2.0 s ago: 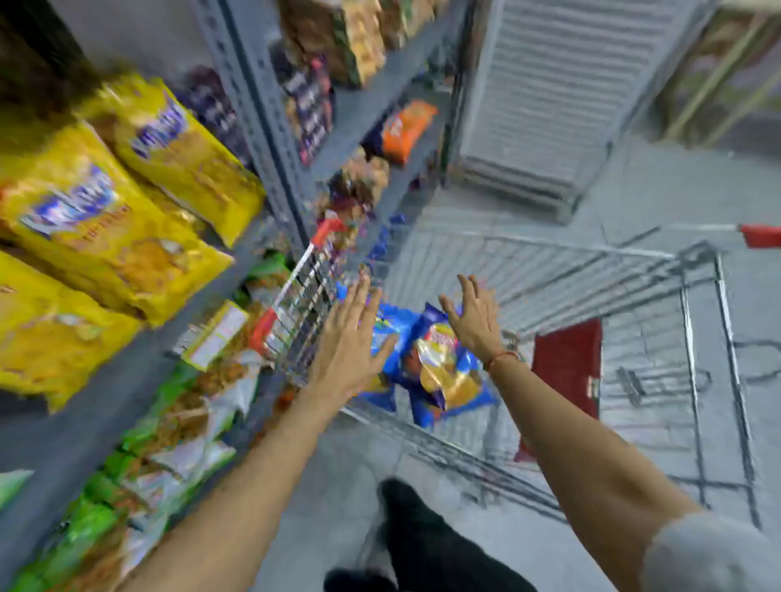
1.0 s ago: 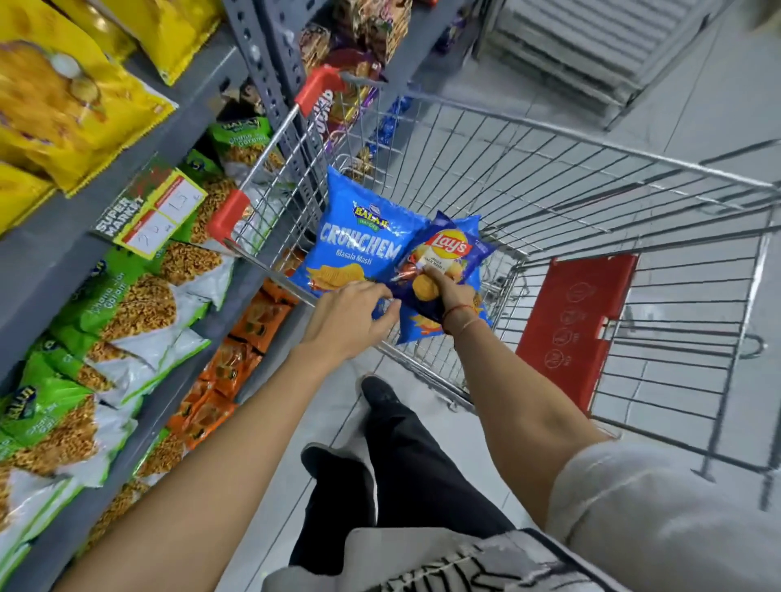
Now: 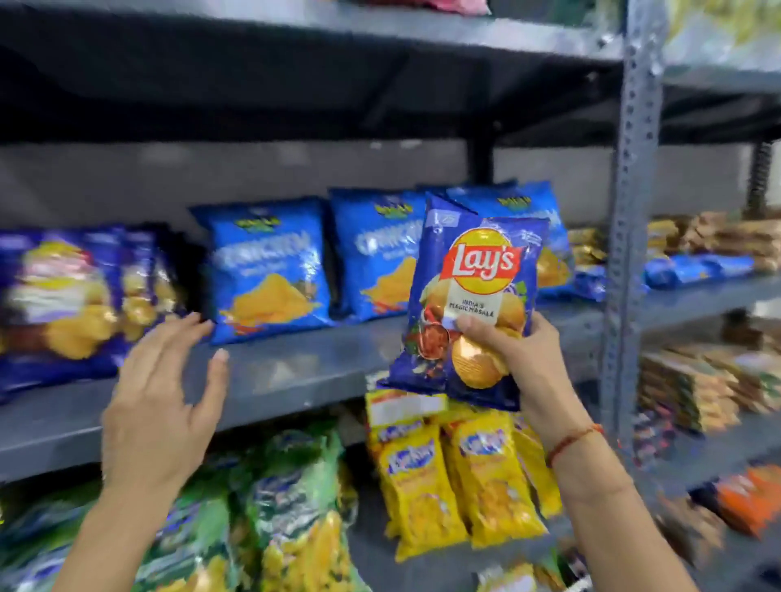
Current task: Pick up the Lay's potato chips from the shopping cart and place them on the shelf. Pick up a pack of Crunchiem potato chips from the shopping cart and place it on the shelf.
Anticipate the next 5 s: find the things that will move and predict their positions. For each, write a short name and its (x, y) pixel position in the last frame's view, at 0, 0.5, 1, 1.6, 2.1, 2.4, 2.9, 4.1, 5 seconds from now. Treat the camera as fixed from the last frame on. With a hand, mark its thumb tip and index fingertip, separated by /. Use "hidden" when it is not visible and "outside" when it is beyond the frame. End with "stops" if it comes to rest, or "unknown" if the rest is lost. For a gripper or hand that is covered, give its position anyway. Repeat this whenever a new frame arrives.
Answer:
dark blue Lay's chips bag: (471, 303) (194, 254) (99, 305) (92, 310) stops
blue Balaji Crunchem chips bag: outside outside outside outside outside outside outside (712, 418) (407, 250)
left hand: (220, 351)/(208, 328) (63, 405)/(55, 393) (58, 424)/(56, 425) (115, 399)/(116, 383) (508, 474)/(502, 463) outside outside (673, 436)/(647, 404) (390, 257)/(373, 248)
right hand: (458, 328)/(473, 305) (127, 284)/(171, 256) outside/(96, 288) (171, 316)/(207, 295) (566, 484)/(581, 482) outside outside (722, 440)/(737, 423) (415, 240)/(429, 237)

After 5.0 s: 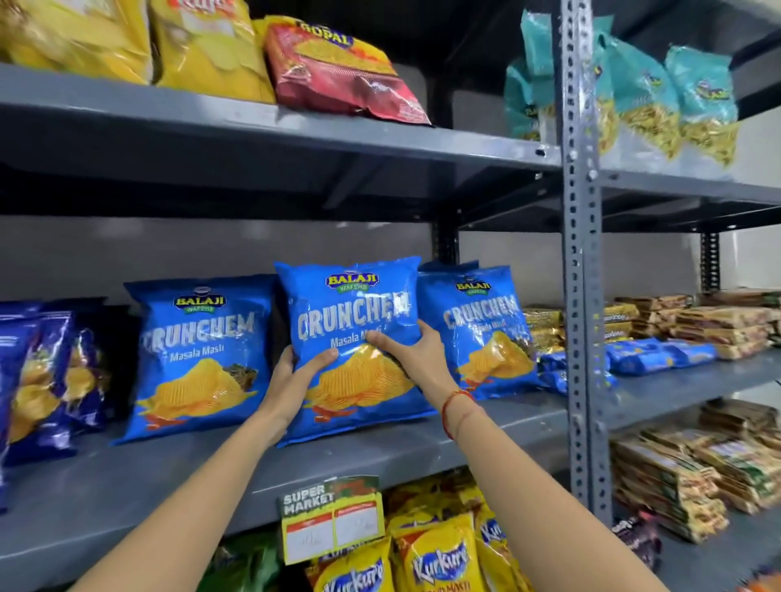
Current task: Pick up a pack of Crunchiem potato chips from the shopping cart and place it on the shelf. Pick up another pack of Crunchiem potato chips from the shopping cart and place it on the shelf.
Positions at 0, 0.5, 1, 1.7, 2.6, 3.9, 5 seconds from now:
blue Balaji Crunchem chips bag: outside outside outside outside outside (183, 347) (171, 377)
left hand: (338, 350)/(323, 339) (348, 385)/(316, 354) outside outside outside (134, 350)/(133, 343) (2, 482)/outside
right hand: (362, 335)/(382, 329) (429, 375)/(448, 360) outside outside outside (222, 322)/(262, 368) (54, 378)/(111, 345)

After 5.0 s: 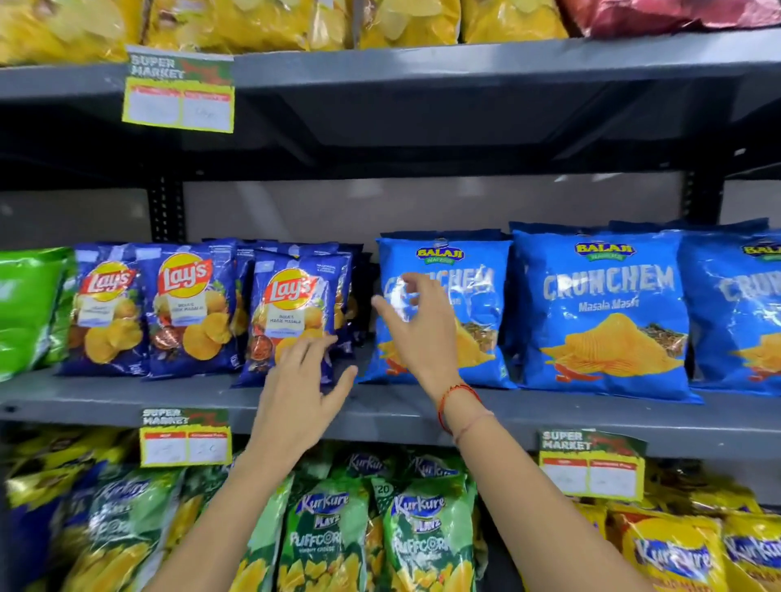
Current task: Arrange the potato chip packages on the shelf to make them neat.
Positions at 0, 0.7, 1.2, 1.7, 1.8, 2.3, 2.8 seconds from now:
left hand: (354, 364)/(337, 337) (280, 414)/(269, 403) (280, 411)/(270, 402) (334, 348)/(329, 330) (367, 319)/(354, 302) (407, 279)/(386, 276) (413, 289)/(385, 276)
right hand: (376, 298)/(401, 279) (270, 354)/(304, 331) (266, 352)/(314, 331) (386, 287)/(412, 274) (443, 277)/(479, 264) (452, 271)/(471, 274) (455, 285)/(475, 280)

